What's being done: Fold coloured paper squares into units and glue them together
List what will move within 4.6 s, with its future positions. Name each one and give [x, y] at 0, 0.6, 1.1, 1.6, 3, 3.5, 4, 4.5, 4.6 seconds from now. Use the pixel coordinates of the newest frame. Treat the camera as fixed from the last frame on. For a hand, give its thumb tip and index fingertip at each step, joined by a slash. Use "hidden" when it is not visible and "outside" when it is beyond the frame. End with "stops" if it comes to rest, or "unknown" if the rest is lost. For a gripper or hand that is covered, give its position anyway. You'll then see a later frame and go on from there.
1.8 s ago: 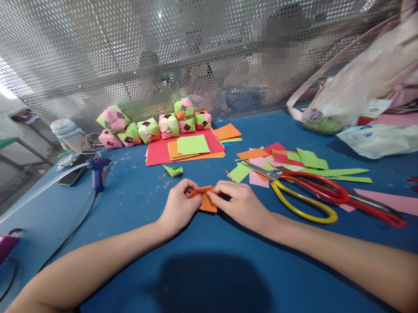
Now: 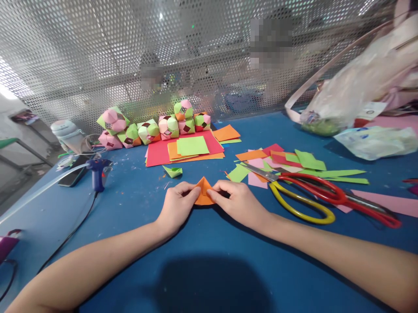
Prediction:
folded orange paper unit: [204, 193] [204, 198] [205, 201] [199, 193] [208, 189] [207, 190] [203, 198] [208, 188] [213, 179]
folded green paper unit: [173, 172] [173, 172] [173, 172] [173, 172] [178, 175] [179, 176] [190, 188] stops
left hand: [201, 189]/[204, 196] [204, 194]/[201, 195] [203, 197]/[200, 200] [197, 190]/[195, 191] [176, 182]/[178, 180] [175, 178]/[173, 180] [186, 186]/[184, 191] [189, 188]/[191, 184] [190, 188]/[189, 182]
right hand: [210, 192]/[217, 201] [209, 192]/[216, 202] [208, 193]/[208, 198] [210, 191]/[218, 202] [213, 183]/[215, 192] [212, 184]/[214, 192] [207, 189]/[203, 193] [212, 181]/[208, 186] [217, 173]/[216, 179]

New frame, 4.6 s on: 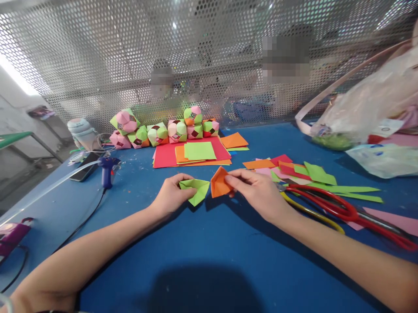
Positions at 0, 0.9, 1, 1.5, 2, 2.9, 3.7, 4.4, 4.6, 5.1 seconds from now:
folded orange paper unit: [221, 183] [212, 220] [212, 220] [212, 220] [222, 204] [216, 192] [216, 192] [216, 192] [216, 192] [217, 199]
folded green paper unit: [197, 190] [199, 194] [199, 194] [197, 200] [192, 198] [215, 213] [213, 221] [216, 229] [217, 219] [191, 185]
left hand: [197, 191]/[196, 185] [197, 181]/[204, 183] [197, 182]/[203, 185] [198, 187]/[198, 191] [193, 184]/[191, 186] [209, 196]/[213, 200] [209, 201]/[211, 209] [215, 205]/[209, 210] [215, 201]/[214, 199] [190, 181]/[190, 180]
right hand: [225, 178]/[223, 184] [220, 208]/[212, 208] [220, 209]/[211, 208] [218, 215]/[209, 217] [225, 188]/[225, 192] [216, 198]/[220, 209] [215, 207]/[224, 219] [216, 211]/[225, 220] [216, 204]/[223, 214] [223, 183]/[225, 183]

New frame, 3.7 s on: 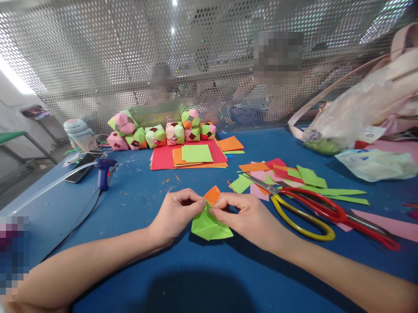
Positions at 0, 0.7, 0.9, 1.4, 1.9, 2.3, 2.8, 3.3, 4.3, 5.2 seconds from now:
folded orange paper unit: [213, 196] [213, 196] [213, 196] [214, 201] [223, 189] [204, 207] [205, 203] [206, 200] [202, 205] [203, 205]
folded green paper unit: [210, 223] [213, 231] [214, 221] [188, 187] [190, 188] [192, 194] [195, 200] [200, 200] [204, 199] [209, 212]
left hand: [206, 204]/[208, 211] [212, 207]/[206, 213] [212, 204]/[211, 201] [188, 183]/[188, 183] [192, 186]/[190, 180] [209, 202]/[204, 194] [207, 199]/[206, 196] [209, 201]/[207, 194] [197, 202]/[202, 187] [203, 198]/[209, 202]
right hand: [212, 209]/[221, 221] [213, 213]/[222, 222] [213, 206]/[220, 216] [220, 186]/[222, 185] [224, 180]/[229, 187] [210, 194]/[214, 201] [212, 194]/[219, 201] [213, 194]/[219, 200] [207, 198]/[207, 201] [206, 196]/[212, 202]

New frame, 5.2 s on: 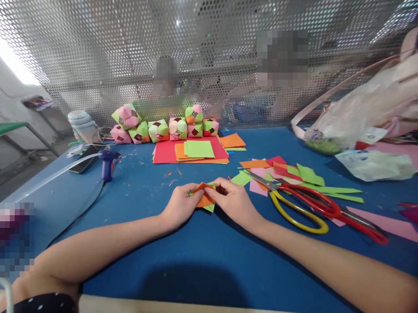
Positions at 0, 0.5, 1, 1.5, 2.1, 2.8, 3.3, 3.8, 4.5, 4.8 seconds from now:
folded orange paper unit: [204, 196] [208, 190] [209, 191] [205, 198] [205, 197] [205, 197] [205, 197] [205, 200] [204, 193] [208, 183]
folded green paper unit: [209, 203] [212, 197] [213, 197] [211, 206] [206, 190] [210, 198] [209, 198] [210, 200] [214, 198] [220, 195]
left hand: [204, 190]/[210, 194] [208, 190]/[215, 182] [208, 197]/[213, 183] [206, 194]/[205, 197] [202, 194]/[201, 192] [206, 195]/[209, 193] [206, 193]/[208, 191] [206, 196]/[207, 194] [195, 192]/[203, 187] [196, 182]/[207, 174]
right hand: [207, 189]/[212, 194] [210, 183]/[222, 192] [210, 184]/[221, 192] [207, 191]/[217, 199] [208, 192]/[215, 202] [210, 191]/[213, 199] [210, 191]/[213, 200] [210, 190]/[210, 196] [203, 201]/[209, 207] [185, 173]/[180, 176]

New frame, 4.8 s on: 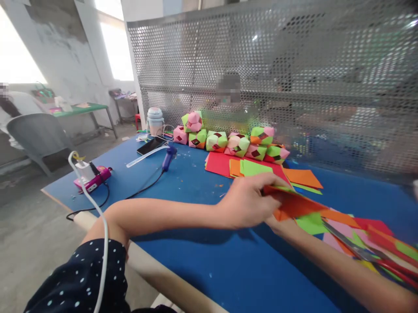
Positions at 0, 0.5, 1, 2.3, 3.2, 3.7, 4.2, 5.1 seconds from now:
folded orange paper unit: [294, 205] [267, 237] [233, 264] [224, 202] [221, 197] [213, 193] [213, 197] [214, 197]
folded green paper unit: [310, 223] [284, 252] [249, 285] [230, 211] [227, 202] [220, 197] [220, 200] [220, 202]
blue hot glue gun: [168, 156] [169, 156] [194, 158] [259, 195] [265, 195] [248, 210] [246, 211] [243, 213]
left hand: [276, 199]/[296, 196] [252, 229]/[270, 226] [220, 253]/[238, 251] [220, 201]/[222, 198] [220, 193]/[219, 195] [215, 189]/[211, 192] [214, 192]/[212, 196] [215, 193]/[211, 197]
right hand: [248, 186]/[238, 186] [168, 157]/[172, 155] [186, 161]/[186, 160] [241, 200]/[240, 199] [251, 202]/[250, 200] [243, 217]/[244, 214] [243, 219]/[245, 219] [245, 223]/[242, 218]

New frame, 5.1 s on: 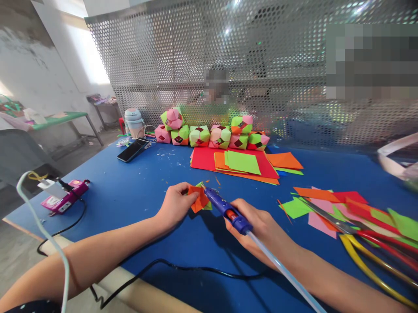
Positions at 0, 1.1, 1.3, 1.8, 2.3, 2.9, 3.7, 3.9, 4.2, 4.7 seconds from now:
folded orange paper unit: [199, 198] [197, 198] [198, 198] [198, 197] [197, 196] [185, 179] [187, 182] stops
folded green paper unit: [206, 202] [205, 200] [205, 201] [204, 198] [203, 199] [192, 183] [195, 185] [195, 187] stops
left hand: [199, 194]/[196, 199] [197, 192]/[197, 197] [197, 193]/[197, 197] [195, 191]/[195, 196] [193, 193]/[195, 195] [182, 176]/[180, 180] [185, 178]/[182, 183] stops
right hand: [232, 221]/[228, 217] [236, 221]/[230, 221] [239, 220]/[230, 221] [240, 213]/[233, 216] [239, 216]/[231, 214] [230, 220]/[229, 216] [226, 222]/[227, 221] [226, 218]/[230, 218] [224, 221]/[226, 221] [226, 217]/[231, 220]

